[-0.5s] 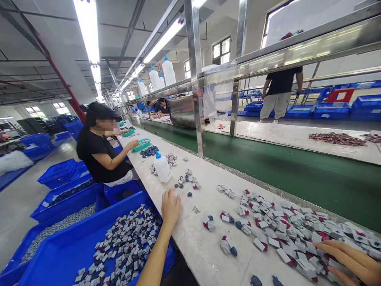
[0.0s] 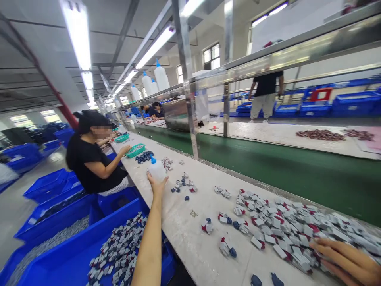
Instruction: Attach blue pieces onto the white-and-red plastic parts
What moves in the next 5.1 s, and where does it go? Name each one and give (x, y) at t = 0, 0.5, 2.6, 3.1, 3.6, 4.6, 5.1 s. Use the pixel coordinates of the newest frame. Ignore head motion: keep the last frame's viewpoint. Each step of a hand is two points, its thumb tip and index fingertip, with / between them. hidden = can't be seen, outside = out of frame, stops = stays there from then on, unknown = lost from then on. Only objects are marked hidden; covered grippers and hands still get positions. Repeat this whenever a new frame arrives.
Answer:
white glue bottle with blue nozzle: (157, 172) (187, 182) outside (171, 184) (172, 187) stops
white-and-red plastic part: hidden hidden hidden hidden outside (298, 276) outside
white-and-red plastic part: hidden outside outside outside outside (379, 234) hidden
left hand: (159, 174)/(152, 171) (196, 193)/(178, 177) outside (194, 194)/(182, 181) outside/(282, 275) (296, 273)/(291, 267) outside

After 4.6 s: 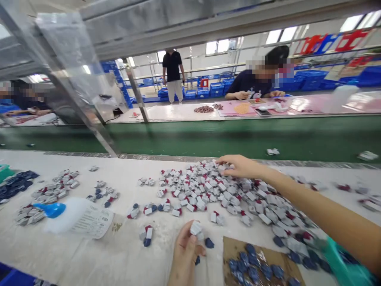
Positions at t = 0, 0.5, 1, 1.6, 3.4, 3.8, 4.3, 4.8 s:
white-and-red plastic part: (196, 230) (206, 247) (232, 273) (231, 278) outside outside outside outside
left hand: (193, 231)/(194, 223) (217, 251)/(203, 236) (245, 282)/(230, 261) (242, 285)/(232, 266) outside outside outside outside
right hand: (216, 170)/(215, 163) (349, 263)/(334, 258) (351, 276)/(348, 283) outside unknown

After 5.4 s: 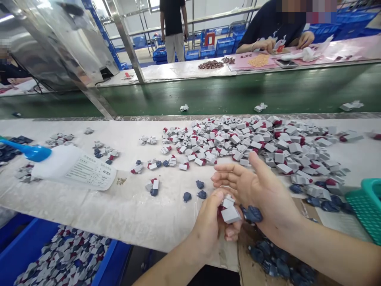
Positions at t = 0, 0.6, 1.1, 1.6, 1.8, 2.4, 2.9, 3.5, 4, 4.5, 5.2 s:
white-and-red plastic part: (229, 211) (173, 185) (168, 183) (162, 181) (170, 187) (198, 197) (211, 208) (220, 215) (219, 219) (232, 227) (231, 219)
small blue plastic piece: (251, 214) (180, 181) hidden hidden hidden (212, 188) hidden hidden hidden hidden hidden
white-and-red plastic part: (184, 107) (184, 107) (203, 105) (228, 103) (219, 121) hidden hidden hidden hidden hidden hidden
left hand: (230, 187)/(234, 202) (184, 183)/(182, 182) unknown
right hand: (242, 148)/(215, 171) (181, 113)/(183, 124) (179, 110)/(181, 106) (219, 105)/(221, 102) (213, 123)/(209, 118) (226, 188)/(209, 176) (251, 193)/(253, 200) (248, 161)/(240, 167) (245, 166)/(235, 162) (249, 163)/(233, 151) (249, 163)/(237, 161)

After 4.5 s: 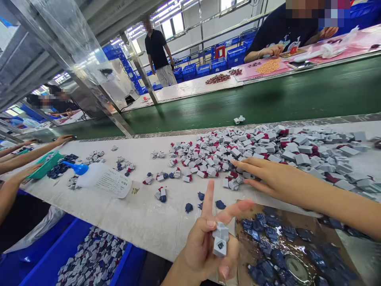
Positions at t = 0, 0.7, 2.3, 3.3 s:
white-and-red plastic part: (220, 238) (217, 230) (197, 204) (97, 91)
left hand: (214, 213)/(212, 178) (212, 209)/(222, 179) (197, 203)/(188, 174) (109, 97)/(107, 76)
right hand: (245, 177)/(231, 165) (243, 178)/(236, 174) (242, 200)/(229, 202) unknown

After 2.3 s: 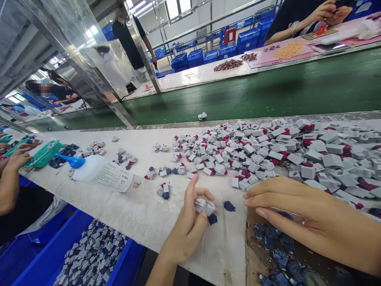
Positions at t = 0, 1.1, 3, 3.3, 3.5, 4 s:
white-and-red plastic part: (204, 207) (77, 62) hidden hidden hidden hidden
white-and-red plastic part: hidden hidden (187, 150) (228, 187) (277, 238) (267, 240)
left hand: (205, 206)/(194, 172) (97, 72)/(89, 38) (192, 134)/(191, 140) (239, 194)/(234, 184) (285, 246)/(269, 224) (285, 257)/(271, 237)

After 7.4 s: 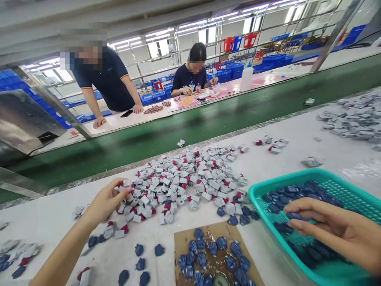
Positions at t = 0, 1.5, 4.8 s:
white-and-red plastic part: (126, 186) outside (64, 201)
left hand: (136, 187)/(129, 184) outside/(165, 284) (64, 210)/(71, 199)

